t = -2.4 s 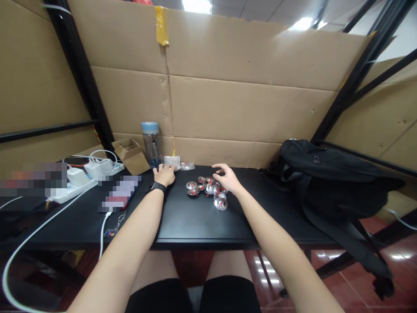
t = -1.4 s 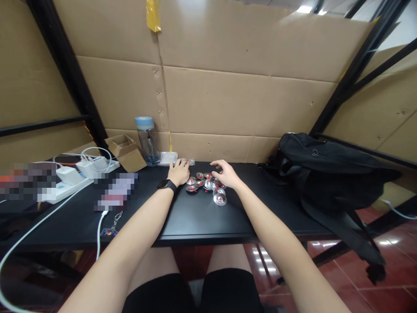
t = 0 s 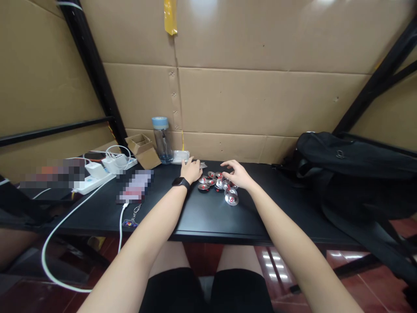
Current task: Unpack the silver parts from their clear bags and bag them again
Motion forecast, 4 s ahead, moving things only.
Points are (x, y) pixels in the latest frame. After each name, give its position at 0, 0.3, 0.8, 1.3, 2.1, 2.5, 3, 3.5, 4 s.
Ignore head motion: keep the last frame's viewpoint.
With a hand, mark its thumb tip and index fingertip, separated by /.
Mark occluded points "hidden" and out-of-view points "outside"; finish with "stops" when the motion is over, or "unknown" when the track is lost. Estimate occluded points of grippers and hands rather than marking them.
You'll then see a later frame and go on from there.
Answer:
clear plastic bag: (202, 165) (202, 166) (217, 169) (222, 166) (224, 158) (203, 154) (183, 159) (182, 156) (182, 156)
left hand: (201, 169)/(201, 166) (200, 167)/(200, 169) (211, 162)/(214, 163) (217, 164)/(218, 159) (227, 177)/(226, 164) (203, 157)/(208, 156) (183, 163)/(187, 161) (191, 167)/(188, 165) (201, 177)/(203, 176)
right hand: (224, 174)/(221, 167) (225, 173)/(222, 167) (225, 166)/(223, 163) (226, 164)/(226, 165) (228, 164)/(233, 158) (226, 165)/(228, 158) (224, 168)/(226, 160) (223, 172)/(223, 164) (223, 173)/(222, 169)

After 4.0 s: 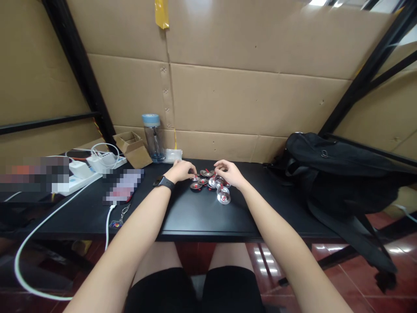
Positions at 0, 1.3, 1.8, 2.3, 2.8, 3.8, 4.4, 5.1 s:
silver metal disc: (195, 178) (211, 168) (226, 164) (233, 168) hidden hidden hidden hidden
silver metal disc: hidden hidden hidden (201, 175) (198, 174) (218, 165) (219, 168) (242, 164)
small red plastic pin: hidden hidden (199, 163) hidden hidden (187, 171) stops
left hand: (194, 176)/(195, 175) (211, 166)/(210, 165) (196, 165)/(196, 167) (203, 173)/(206, 174) (195, 176)/(196, 179) (213, 164)/(211, 164) (217, 168)/(215, 167) (187, 165)/(188, 165)
right hand: (216, 172)/(215, 168) (212, 169)/(215, 158) (223, 168)/(227, 158) (234, 167)/(236, 163) (231, 168)/(229, 162) (214, 174)/(213, 162) (218, 168)/(215, 161) (233, 164)/(236, 160)

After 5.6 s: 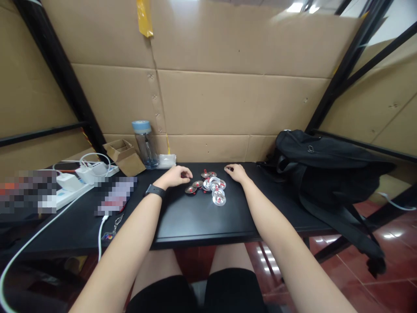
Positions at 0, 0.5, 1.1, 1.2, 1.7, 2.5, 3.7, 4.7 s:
silver metal disc: (197, 184) (199, 185) (200, 169) (205, 170) (210, 169) (227, 171) hidden hidden
silver metal disc: (190, 190) (190, 190) (190, 190) (190, 190) (190, 190) (191, 189) (205, 168) (227, 169)
left hand: (189, 180)/(191, 178) (197, 186)/(199, 187) (198, 169)/(199, 170) (203, 170)/(203, 170) (205, 170)/(204, 168) (195, 195)/(196, 190) (205, 167)/(203, 165) (183, 174)/(186, 173)
right hand: (226, 170)/(225, 169) (228, 171)/(226, 167) (204, 178)/(203, 162) (202, 177)/(200, 164) (207, 174)/(203, 161) (225, 170)/(224, 167) (200, 176)/(202, 164) (226, 171)/(225, 168)

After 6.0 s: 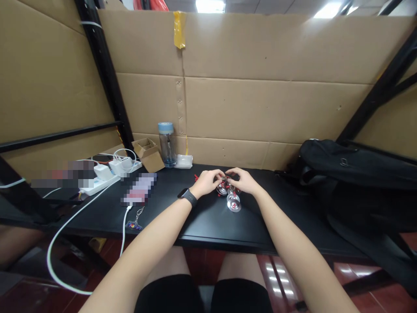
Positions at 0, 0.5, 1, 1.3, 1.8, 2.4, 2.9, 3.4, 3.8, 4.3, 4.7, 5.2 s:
silver metal disc: hidden (232, 179) (231, 174) (228, 175) (225, 173) (245, 173) (245, 176) hidden hidden hidden hidden hidden
left hand: (220, 181)/(225, 178) (216, 176)/(220, 175) (220, 174)/(224, 175) (226, 177)/(227, 175) (220, 174)/(220, 173) (201, 175)/(200, 175) (223, 185)/(226, 186) (220, 176)/(223, 177) (220, 177)/(222, 170) (220, 174)/(222, 168) (222, 176)/(222, 176) (218, 173)/(218, 173)
right hand: (229, 181)/(226, 174) (236, 184)/(227, 178) (234, 174)/(232, 169) (230, 174)/(229, 166) (223, 178)/(222, 167) (243, 176)/(243, 173) (246, 182)/(242, 176) (245, 179)/(245, 176) (221, 184)/(220, 177) (222, 186)/(221, 173) (224, 182)/(223, 169) (224, 181)/(224, 170)

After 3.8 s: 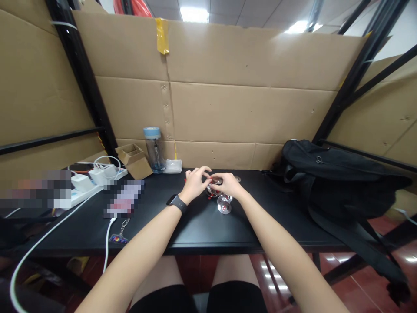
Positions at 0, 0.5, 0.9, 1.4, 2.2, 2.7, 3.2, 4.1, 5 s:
silver metal disc: (214, 180) (216, 181) (216, 177) (214, 176) (234, 178) hidden hidden hidden hidden
silver metal disc: hidden hidden hidden hidden (211, 181) (212, 177) (214, 176) (236, 177) hidden
left hand: (210, 179)/(211, 173) (209, 177)/(211, 171) (211, 179)/(211, 179) (207, 176)/(208, 176) (196, 179)/(197, 179) (200, 181)/(202, 182) (209, 177)/(209, 178) (186, 181)/(185, 182) (191, 177)/(194, 178)
right hand: (211, 187)/(209, 180) (211, 189)/(210, 176) (213, 185)/(211, 172) (213, 184)/(213, 173) (230, 180)/(230, 175) (216, 177)/(210, 175) (209, 183)/(209, 171) (234, 181)/(233, 179) (219, 181)/(216, 181)

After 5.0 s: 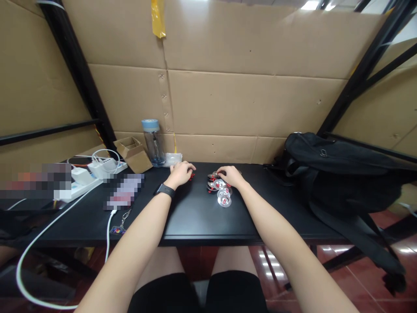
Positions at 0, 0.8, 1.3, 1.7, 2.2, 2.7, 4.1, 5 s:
silver metal disc: (217, 175) (225, 167) (213, 169) (212, 169) (236, 170) hidden hidden hidden
silver metal disc: hidden hidden hidden hidden (212, 177) (212, 179) (238, 172) hidden
left hand: (191, 171)/(195, 171) (204, 171)/(206, 173) (209, 170)/(209, 169) (209, 171)/(208, 170) (187, 171)/(187, 173) (206, 179)/(218, 177) (191, 173)/(192, 174) (206, 175)/(207, 177)
right hand: (220, 174)/(216, 174) (228, 166)/(225, 169) (211, 168)/(211, 171) (209, 172)/(212, 165) (234, 172)/(234, 170) (234, 172)/(234, 172) (236, 174)/(237, 169) (221, 174)/(220, 165)

